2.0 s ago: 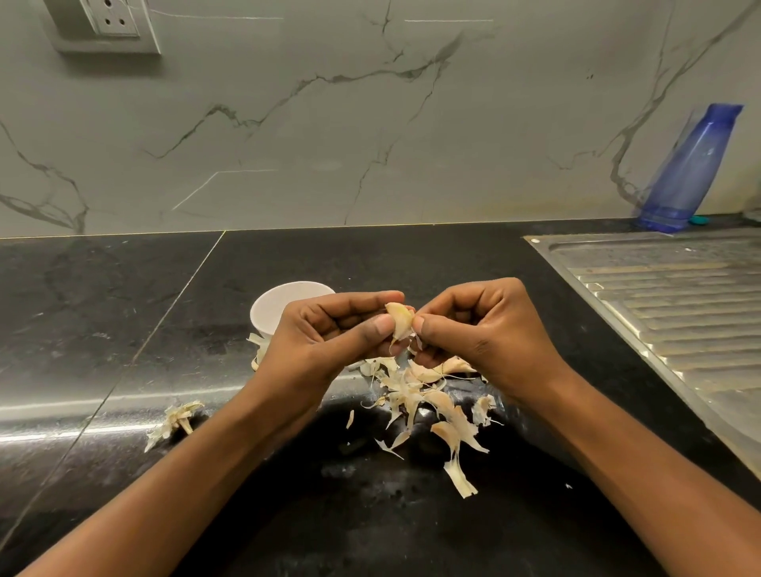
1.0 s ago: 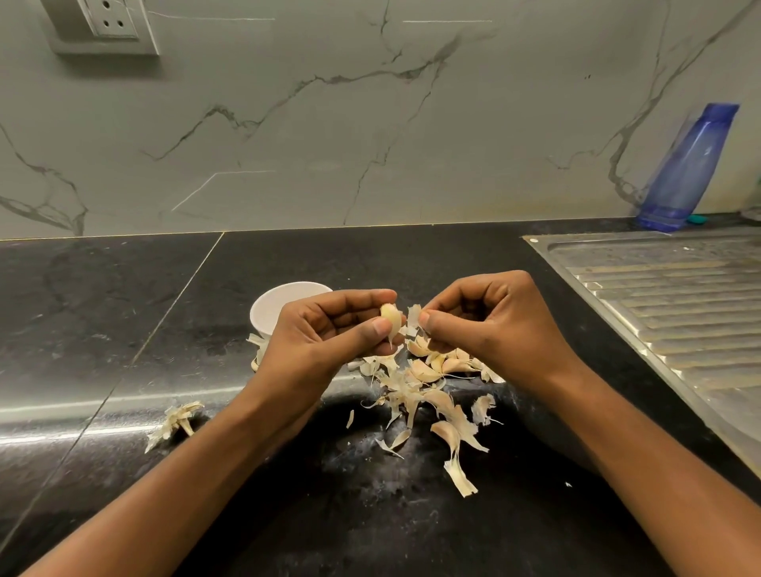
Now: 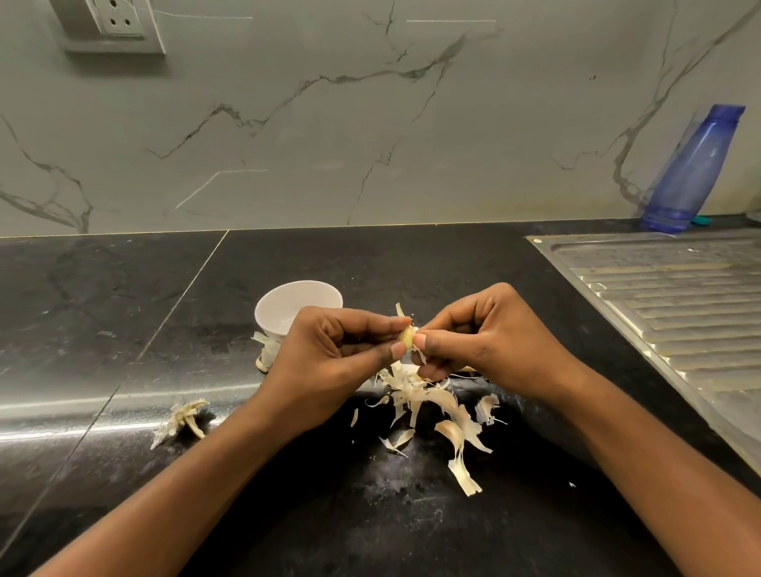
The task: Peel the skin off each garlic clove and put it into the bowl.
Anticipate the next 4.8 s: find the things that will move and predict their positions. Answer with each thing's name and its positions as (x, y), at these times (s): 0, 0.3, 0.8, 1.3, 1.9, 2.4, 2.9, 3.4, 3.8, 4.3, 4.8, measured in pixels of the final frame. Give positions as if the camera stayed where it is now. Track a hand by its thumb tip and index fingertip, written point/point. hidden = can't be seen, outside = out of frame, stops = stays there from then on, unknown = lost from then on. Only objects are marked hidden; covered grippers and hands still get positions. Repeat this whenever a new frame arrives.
garlic clove: (408, 337) (409, 339) (409, 331) (408, 330) (407, 322) (408, 330) (407, 318) (405, 329) (404, 322) (405, 338) (382, 314)
left hand: (398, 349)/(403, 321) (398, 350)/(405, 322) (398, 342)/(404, 313) (406, 344)/(407, 326) (403, 336)/(405, 319) (405, 340)/(409, 324) (385, 324)/(401, 309) (403, 343)/(403, 326) (399, 332)/(409, 320) (396, 334)/(406, 320) (370, 307)/(387, 300)
right hand: (423, 339)/(418, 343) (425, 342)/(417, 345) (426, 330)/(425, 333) (422, 334)/(418, 335) (432, 319)/(426, 319) (421, 330)/(419, 333) (425, 312)/(418, 321) (421, 332)/(415, 335) (421, 324)/(415, 328) (420, 324)/(412, 329) (445, 310)/(440, 330)

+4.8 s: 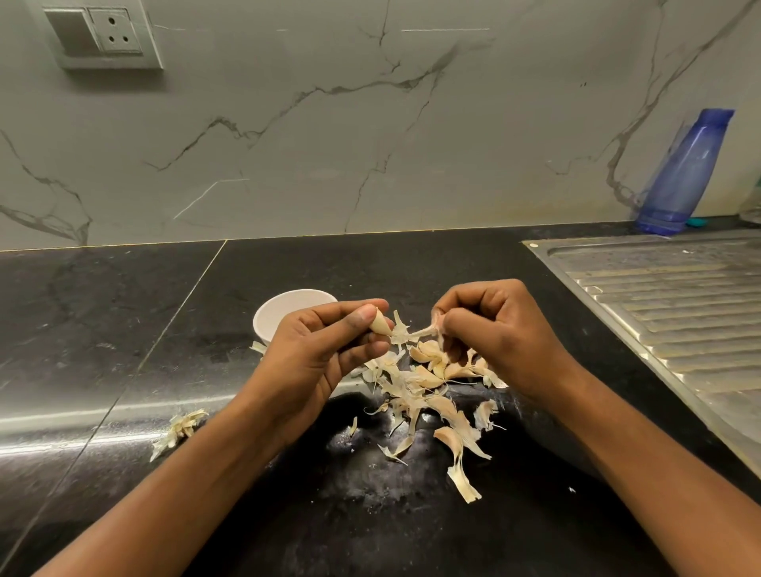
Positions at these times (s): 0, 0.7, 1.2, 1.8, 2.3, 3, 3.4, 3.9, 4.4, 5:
garlic clove: (379, 322) (389, 329) (405, 330) (402, 323) (398, 328) (403, 335) (403, 335) (395, 322) stops
left hand: (367, 315)/(384, 308) (376, 318)/(386, 322) (392, 343)/(399, 325) (390, 336)/(399, 314) (398, 346)/(396, 317) (402, 352)/(399, 327) (394, 344)/(400, 322) (389, 338)/(390, 314) (379, 327)/(396, 314) (378, 331)/(392, 315)
right hand: (442, 317)/(437, 337) (411, 339)/(403, 327) (423, 319)/(420, 324) (425, 314)/(417, 312) (415, 335)/(407, 330) (419, 336)/(416, 338) (420, 332)/(415, 335) (414, 329)/(409, 325) (416, 325)/(413, 330) (409, 335)/(399, 337)

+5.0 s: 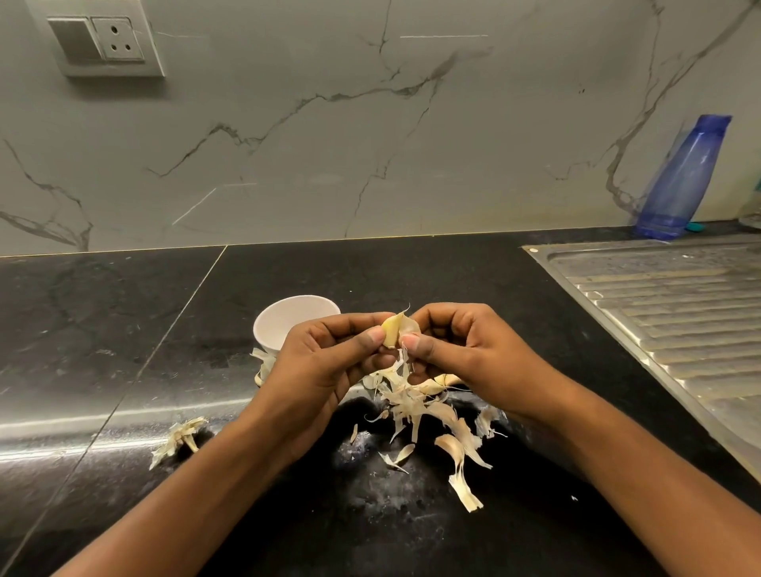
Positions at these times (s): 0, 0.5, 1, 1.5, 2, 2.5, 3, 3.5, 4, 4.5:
garlic clove: (392, 330) (396, 334) (398, 336) (397, 333) (399, 330) (384, 325) (359, 313) (388, 327) (398, 339) (399, 342)
left hand: (379, 338)/(393, 322) (386, 342)/(398, 324) (392, 344)/(398, 335) (383, 340)/(393, 327) (399, 355)/(395, 324) (370, 326)/(381, 315) (346, 310)/(363, 317) (375, 330)/(380, 321) (389, 342)/(387, 319) (395, 348)/(393, 326)
right hand: (409, 342)/(399, 344) (414, 333)/(405, 327) (414, 331)/(407, 318) (422, 327)/(405, 327) (419, 324)/(405, 325) (419, 323)/(403, 326) (424, 328)/(410, 332) (418, 339)/(407, 334) (407, 345)/(399, 346) (409, 342)/(405, 351)

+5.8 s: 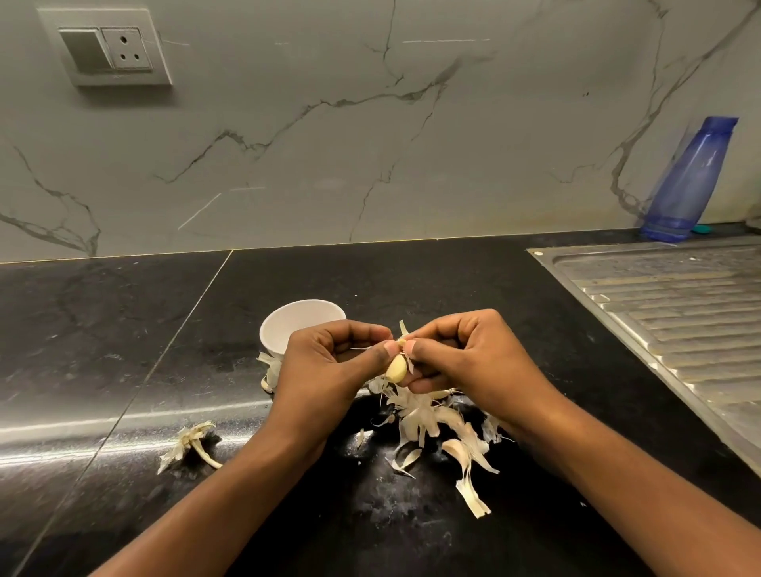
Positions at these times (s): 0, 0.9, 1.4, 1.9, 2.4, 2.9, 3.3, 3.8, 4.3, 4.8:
garlic clove: (396, 368) (400, 426) (390, 395) (364, 350) (305, 306) (319, 342) hidden hidden hidden hidden
garlic clove: hidden hidden hidden hidden hidden hidden (418, 387) (408, 348) (405, 348) (403, 346)
left hand: (392, 352)/(387, 338) (402, 437)/(417, 415) (405, 408)/(401, 385) (377, 365)/(382, 327) (316, 309)/(311, 295) (300, 308)/(299, 298) (333, 309)/(337, 303) (398, 357)/(402, 350) (395, 354)/(400, 337) (394, 356)/(396, 341)
right hand: (414, 348)/(406, 351) (447, 343)/(429, 355) (458, 335)/(453, 366) (413, 358)/(404, 339) (430, 353)/(427, 356) (428, 400)/(430, 385) (423, 396)/(426, 386) (417, 363)/(415, 349) (417, 355)/(409, 357) (419, 350)/(408, 344)

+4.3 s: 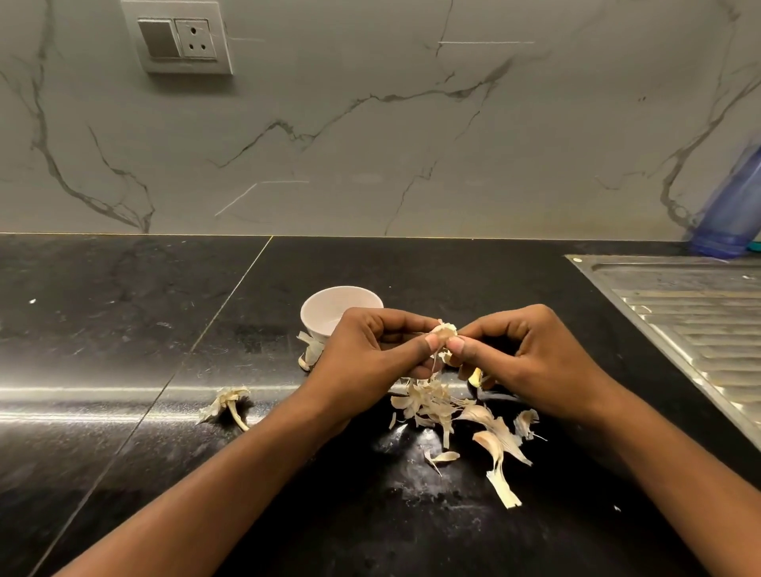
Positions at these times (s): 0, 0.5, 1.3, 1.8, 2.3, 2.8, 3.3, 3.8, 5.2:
right hand: (458, 344)/(447, 346) (458, 340)/(447, 334) (461, 338)/(451, 338) (463, 328)/(456, 328) (463, 333)/(455, 333) (457, 333)/(461, 334) (449, 341)/(446, 342) (449, 336)/(448, 340) (454, 339)/(449, 331)

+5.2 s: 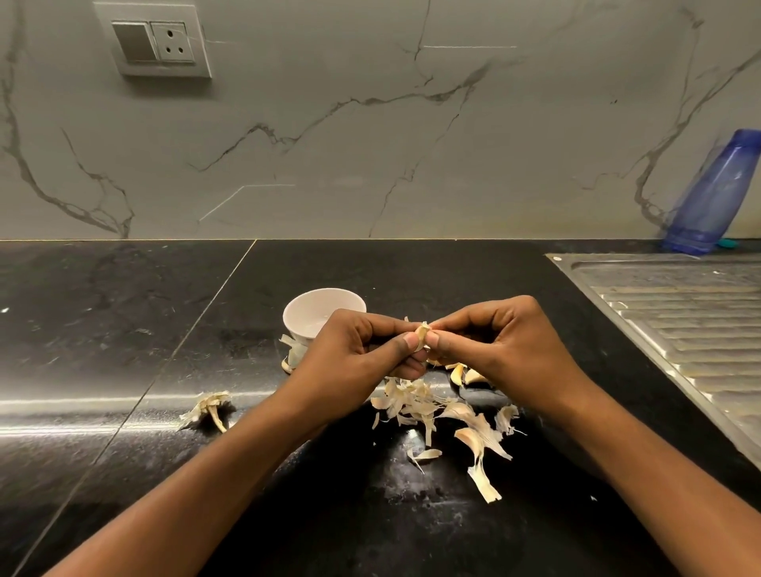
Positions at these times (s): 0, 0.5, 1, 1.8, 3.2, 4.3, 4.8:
right hand: (434, 338)/(429, 331) (434, 334)/(434, 335) (437, 340)/(434, 334) (433, 338)/(433, 341) (454, 333)/(439, 346) (446, 322)/(430, 330) (442, 333)/(431, 337)

